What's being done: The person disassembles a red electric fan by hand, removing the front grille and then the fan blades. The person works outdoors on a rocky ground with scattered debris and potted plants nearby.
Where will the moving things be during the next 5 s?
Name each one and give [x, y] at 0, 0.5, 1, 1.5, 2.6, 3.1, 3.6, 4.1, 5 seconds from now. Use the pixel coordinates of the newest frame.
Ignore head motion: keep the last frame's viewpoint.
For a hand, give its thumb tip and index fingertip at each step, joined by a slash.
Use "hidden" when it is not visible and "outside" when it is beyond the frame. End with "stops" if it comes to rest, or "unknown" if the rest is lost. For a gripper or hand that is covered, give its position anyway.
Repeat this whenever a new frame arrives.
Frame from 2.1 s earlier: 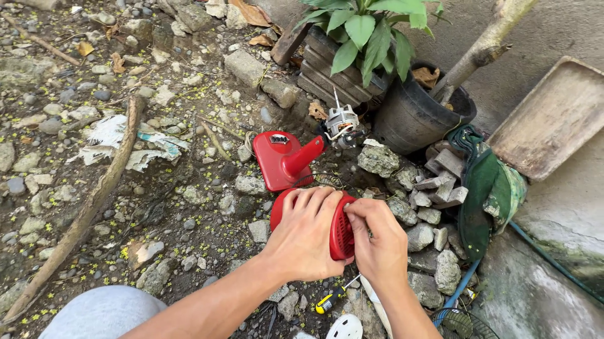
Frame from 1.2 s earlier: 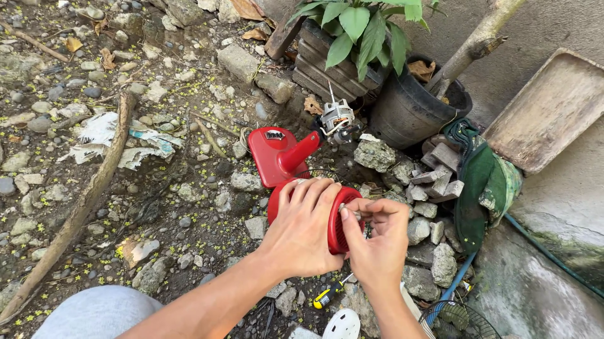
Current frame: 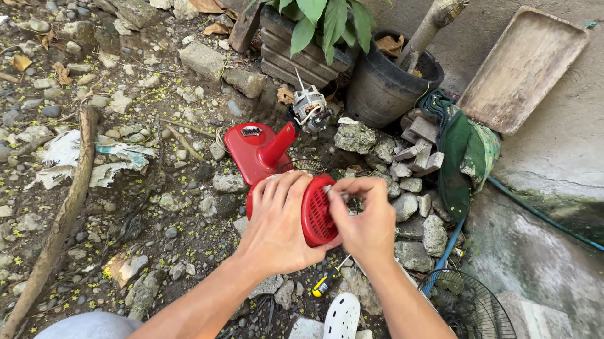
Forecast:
small dirty wad of wipe: [327, 189] [311, 204] [330, 189] [326, 193] [326, 192] [332, 199] [324, 196] [322, 199] [326, 195]
left hand: [333, 245]/[309, 174] [319, 244]/[305, 175] [328, 245]/[307, 175] [324, 244]/[308, 180] [318, 251]/[309, 181] [337, 244]/[314, 177] [330, 242]/[307, 175] [324, 245]/[312, 178] [317, 250]/[309, 181]
right hand: [331, 198]/[350, 192] [317, 206]/[334, 200] [333, 195]/[350, 191] [328, 198]/[338, 192] [329, 200]/[334, 191] [338, 199]/[345, 190] [328, 209]/[328, 197] [330, 208]/[330, 200] [348, 198]/[345, 190]

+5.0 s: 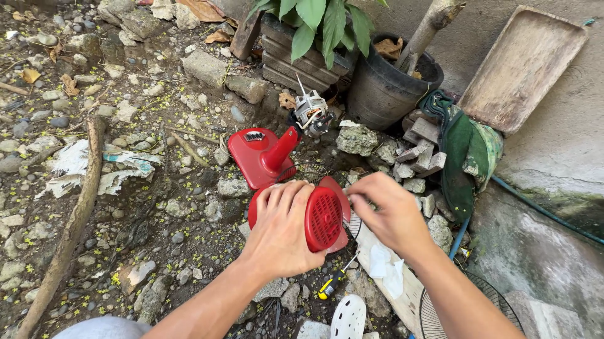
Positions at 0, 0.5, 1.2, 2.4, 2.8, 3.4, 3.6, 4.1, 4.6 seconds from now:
red vented fan motor cover: [298, 216] [300, 211] [302, 212] [295, 207] [293, 207] [298, 206] [296, 203] stops
small dirty wad of wipe: [327, 197] [329, 195] [322, 205] hidden [309, 220] [312, 221] [325, 208] stops
left hand: [319, 251]/[310, 183] [321, 246]/[310, 179] [327, 249]/[312, 178] [315, 242]/[301, 175] [319, 243]/[299, 174] [324, 243]/[301, 174] [326, 241]/[298, 170] [332, 244]/[301, 170] [339, 243]/[300, 171]
right hand: [348, 199]/[346, 191] [337, 204]/[333, 197] [330, 211]/[332, 202] [317, 224]/[315, 213] [322, 235]/[315, 223] [325, 231]/[319, 221] [336, 226]/[329, 211] [341, 225]/[330, 210] [327, 215]/[331, 207]

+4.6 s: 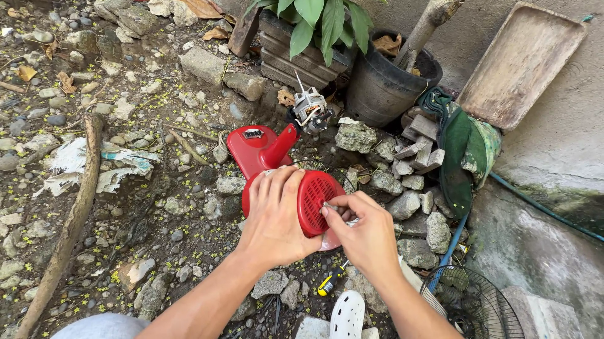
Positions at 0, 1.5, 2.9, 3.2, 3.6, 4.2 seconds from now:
small dirty wad of wipe: [327, 206] [313, 212] [336, 209] [338, 212] [333, 211] [331, 211]
left hand: [339, 240]/[301, 169] [317, 224]/[298, 165] [332, 235]/[295, 168] [322, 237]/[290, 165] [329, 235]/[291, 167] [318, 237]/[291, 170]
right hand: [328, 213]/[332, 205] [317, 221]/[316, 214] [340, 218]/[342, 211] [345, 218]/[344, 211] [337, 217]/[339, 206] [333, 215]/[337, 212]

